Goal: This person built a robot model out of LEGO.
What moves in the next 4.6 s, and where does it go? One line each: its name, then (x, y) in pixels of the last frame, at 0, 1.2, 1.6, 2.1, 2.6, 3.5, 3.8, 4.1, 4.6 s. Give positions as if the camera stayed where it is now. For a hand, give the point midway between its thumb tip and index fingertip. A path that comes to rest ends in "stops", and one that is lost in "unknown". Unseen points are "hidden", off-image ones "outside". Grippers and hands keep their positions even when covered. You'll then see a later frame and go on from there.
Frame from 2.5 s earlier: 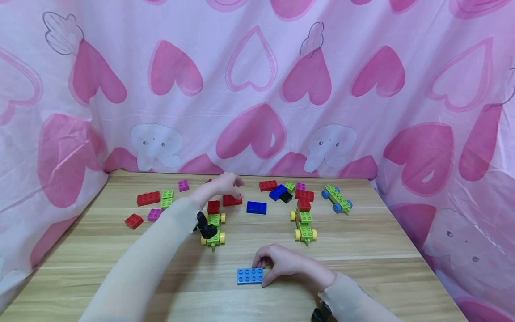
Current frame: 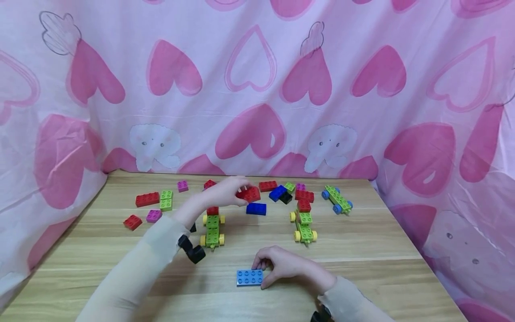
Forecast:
red 2x4 brick: (249, 194) (237, 269) (235, 274) stops
left hand: (252, 197) (239, 275) (240, 280) (240, 282) (243, 279) stops

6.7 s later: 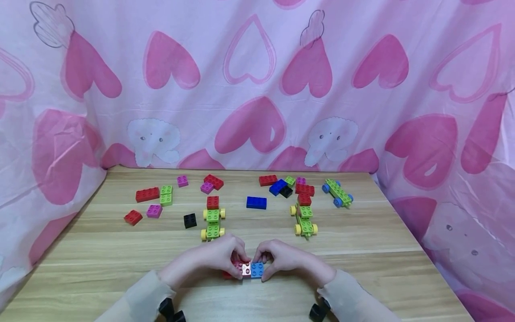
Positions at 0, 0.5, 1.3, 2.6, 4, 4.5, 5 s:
right hand: (257, 274) (257, 273) (257, 274) (258, 274) (263, 194) (265, 168) (263, 168)

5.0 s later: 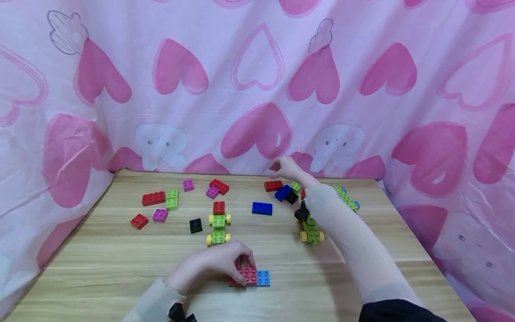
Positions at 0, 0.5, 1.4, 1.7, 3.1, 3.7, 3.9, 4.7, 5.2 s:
red 2x4 brick: (274, 185) (274, 185) (272, 185) (268, 185) (259, 171) (255, 172) (258, 185) (266, 244) (271, 263)
right hand: (269, 173) (270, 179) (271, 186) (267, 186) (255, 173) (249, 173) (252, 186) (259, 248) (267, 270)

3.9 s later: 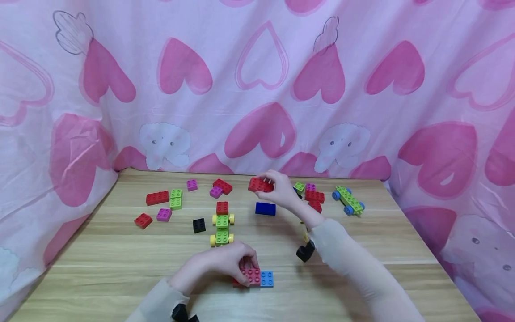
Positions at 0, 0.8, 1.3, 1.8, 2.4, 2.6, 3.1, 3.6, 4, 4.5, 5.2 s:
red 2x4 brick: (262, 185) (269, 245) (275, 265) (273, 273) stops
right hand: (256, 186) (263, 249) (270, 271) (268, 278) (267, 280) (267, 281) (268, 282) (261, 280) stops

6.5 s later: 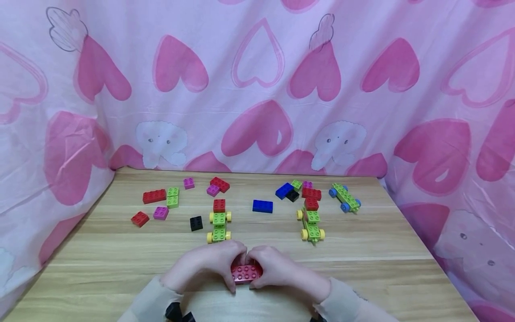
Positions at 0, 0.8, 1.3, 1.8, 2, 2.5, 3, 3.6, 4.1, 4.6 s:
red 2x4 brick: (242, 274) (244, 263) (250, 244) (251, 232) (251, 228) (251, 221) (251, 218) stops
red 2x4 brick: (260, 271) (262, 261) (267, 243) (267, 231) (267, 227) (267, 220) (267, 217) stops
left hand: (239, 280) (242, 270) (249, 248) (250, 233) (250, 229) (236, 210) (224, 201) (222, 203) (222, 205) (227, 212)
right hand: (248, 279) (249, 270) (253, 251) (253, 234) (250, 231) (251, 225) (252, 220) stops

